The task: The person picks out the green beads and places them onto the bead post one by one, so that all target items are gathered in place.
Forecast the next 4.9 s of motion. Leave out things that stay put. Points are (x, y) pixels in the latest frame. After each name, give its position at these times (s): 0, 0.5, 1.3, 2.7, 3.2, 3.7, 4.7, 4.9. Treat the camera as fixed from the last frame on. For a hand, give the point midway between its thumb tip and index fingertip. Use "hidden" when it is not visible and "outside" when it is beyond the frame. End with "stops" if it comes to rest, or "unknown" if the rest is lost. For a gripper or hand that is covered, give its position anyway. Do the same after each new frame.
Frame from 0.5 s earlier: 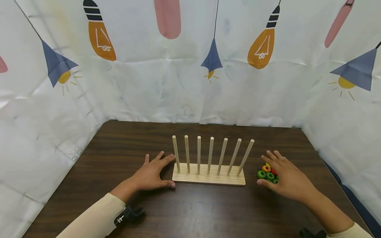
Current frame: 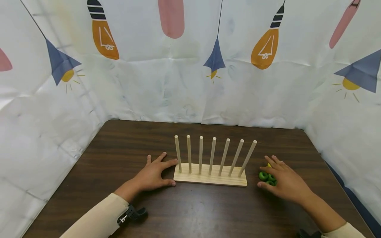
green ring bead: (263, 176) (263, 175) (264, 165) (265, 141) (262, 139) (256, 138) (240, 137) (237, 138)
right hand: (255, 179) (256, 178) (257, 167) (259, 144) (254, 140) (249, 140) (233, 141) (230, 141)

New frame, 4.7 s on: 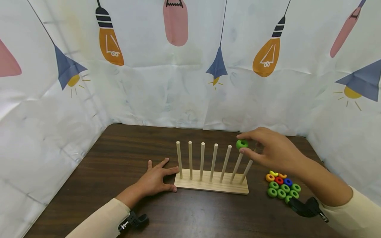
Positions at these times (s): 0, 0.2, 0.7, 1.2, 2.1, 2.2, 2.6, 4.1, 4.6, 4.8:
green ring bead: (242, 144) (239, 144) (232, 144) (225, 143) (212, 142) (211, 142) (206, 141) (187, 139) (180, 140) (178, 139)
right hand: (235, 148) (232, 148) (224, 147) (217, 146) (204, 146) (202, 146) (198, 145) (177, 143) (170, 143) (169, 143)

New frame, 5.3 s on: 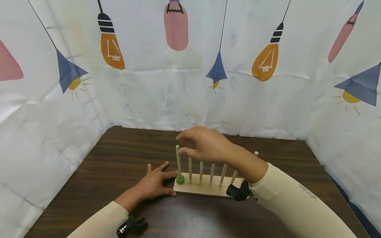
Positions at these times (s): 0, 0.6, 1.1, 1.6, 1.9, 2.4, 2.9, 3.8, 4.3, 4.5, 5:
green ring bead: hidden hidden (272, 197) (272, 197) (272, 197) (272, 197) (272, 197) (272, 197) (268, 184) (268, 178) (268, 168)
right hand: (172, 149) (199, 146) (223, 146) (243, 147) (253, 148) (262, 164) (262, 191) (266, 202) (263, 189) (264, 183) (265, 173)

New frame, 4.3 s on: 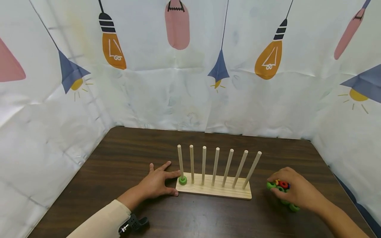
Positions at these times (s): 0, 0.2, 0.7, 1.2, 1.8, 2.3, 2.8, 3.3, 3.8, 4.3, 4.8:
green ring bead: (271, 185) (272, 179) (272, 169) (272, 158) (265, 152) (256, 151) (247, 150) (243, 150) (235, 149) (228, 149) (221, 148)
right hand: (267, 190) (267, 184) (268, 173) (268, 163) (262, 156) (253, 155) (244, 154) (239, 153) (231, 153) (225, 152) (217, 151)

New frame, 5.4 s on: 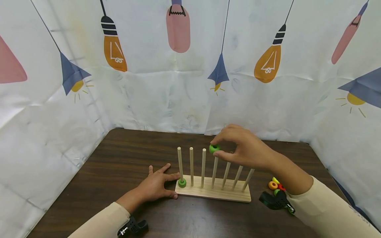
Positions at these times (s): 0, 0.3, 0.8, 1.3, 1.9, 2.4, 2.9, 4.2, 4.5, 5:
green ring bead: (214, 149) (209, 147) (203, 147) (196, 146) (189, 147) (180, 147) (180, 163) (182, 179) stops
right hand: (208, 152) (203, 150) (196, 149) (190, 149) (182, 149) (173, 149) (174, 151) (245, 146) (255, 150) (271, 162)

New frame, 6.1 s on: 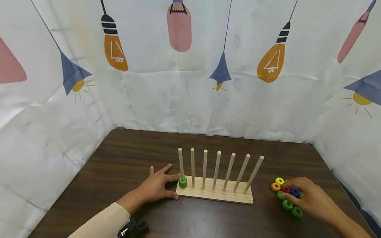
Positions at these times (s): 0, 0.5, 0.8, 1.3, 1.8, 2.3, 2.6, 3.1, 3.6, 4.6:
green ring bead: (281, 196) (281, 196) (281, 196) (279, 195) (273, 193) (273, 187) (275, 179) (278, 166) (276, 157) (260, 154)
right hand: (277, 196) (277, 203) (276, 203) (273, 200) (269, 199) (269, 192) (270, 185) (274, 171) (273, 162) (257, 159)

